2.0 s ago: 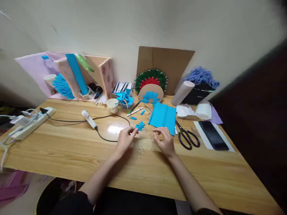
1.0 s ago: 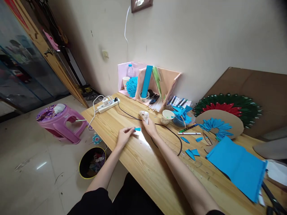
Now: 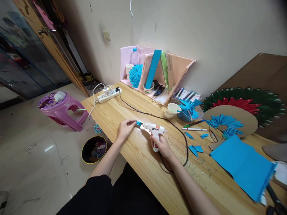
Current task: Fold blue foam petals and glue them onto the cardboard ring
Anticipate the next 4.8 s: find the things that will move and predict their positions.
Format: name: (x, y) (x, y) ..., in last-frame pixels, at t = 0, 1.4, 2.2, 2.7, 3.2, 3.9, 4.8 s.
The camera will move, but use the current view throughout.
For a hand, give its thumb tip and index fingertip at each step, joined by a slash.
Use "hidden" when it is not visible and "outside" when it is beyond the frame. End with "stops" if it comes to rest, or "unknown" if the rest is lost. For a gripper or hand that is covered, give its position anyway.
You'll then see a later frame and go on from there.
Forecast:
white hot glue gun: (154, 131) (156, 130) (154, 131) (154, 130) (149, 108) (156, 108) (156, 108)
small blue foam petal: (139, 124) (138, 123) (138, 123) (138, 123) (138, 118) (239, 117) (261, 126)
left hand: (137, 123)/(137, 121) (136, 122)/(136, 120) (136, 122)/(137, 120) (136, 122)/(136, 120) (136, 118)/(135, 115) (240, 112)/(230, 109) (254, 121)/(250, 118)
right hand: (151, 136)/(152, 143) (153, 135)/(150, 138) (151, 136)/(153, 147) (151, 136)/(152, 145) (147, 112)/(146, 111) (265, 134)/(268, 125) (274, 139)/(272, 132)

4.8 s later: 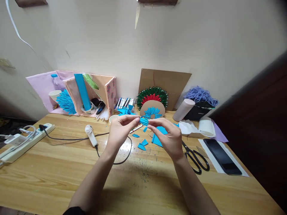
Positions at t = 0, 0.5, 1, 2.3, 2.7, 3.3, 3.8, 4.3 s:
right hand: (150, 127)/(149, 123) (151, 126)/(149, 123) (153, 126)/(151, 125) (152, 127)/(153, 123) (153, 127)/(152, 126) (153, 126)/(151, 127) (157, 125)/(157, 124) (154, 126)/(152, 127)

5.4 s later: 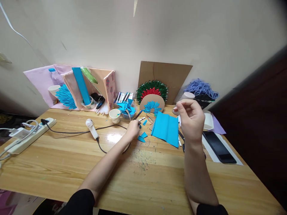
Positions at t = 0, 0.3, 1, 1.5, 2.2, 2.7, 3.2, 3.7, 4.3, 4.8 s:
small blue foam petal: (144, 136) (144, 136) (144, 136) (144, 136) (144, 136) (144, 136) (142, 136) (142, 137) (145, 115) (151, 120)
left hand: (138, 126)/(141, 124) (141, 125)/(143, 123) (149, 119)/(152, 116) (145, 115)/(146, 115) (144, 115)/(145, 115) (111, 101)/(114, 107) (121, 105)/(123, 101) (132, 108)/(134, 109) (147, 115)/(148, 113) (152, 120)/(150, 122)
right hand: (179, 104)/(178, 104) (162, 109)/(161, 109) (152, 116)/(148, 117) (152, 115)/(150, 116) (146, 112)/(146, 119) (164, 103)/(159, 113) (143, 138)/(142, 134) (142, 142)/(141, 137) (145, 120)/(147, 117) (154, 118)/(154, 118)

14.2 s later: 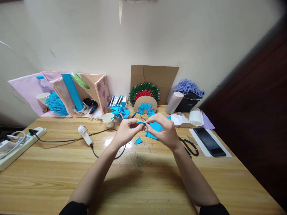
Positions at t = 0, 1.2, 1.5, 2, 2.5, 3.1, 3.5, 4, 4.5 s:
small blue foam petal: (142, 122) (146, 124) (143, 124) (145, 123) (147, 124) (146, 126) (147, 127) (145, 124) (145, 121)
left hand: (146, 125)/(147, 127) (146, 123)/(145, 127) (140, 116)/(147, 127) (145, 121)/(146, 124) (148, 126)/(149, 125) (145, 127)/(145, 129) (146, 128)/(149, 129) (144, 126)/(146, 126) (143, 121)/(142, 123)
right hand: (148, 125)/(146, 125) (147, 125)/(148, 125) (151, 126)/(147, 125) (149, 125)/(147, 124) (148, 125)/(149, 124) (148, 127)/(150, 126) (148, 127)/(153, 125) (150, 127)/(147, 126) (153, 126)/(150, 125)

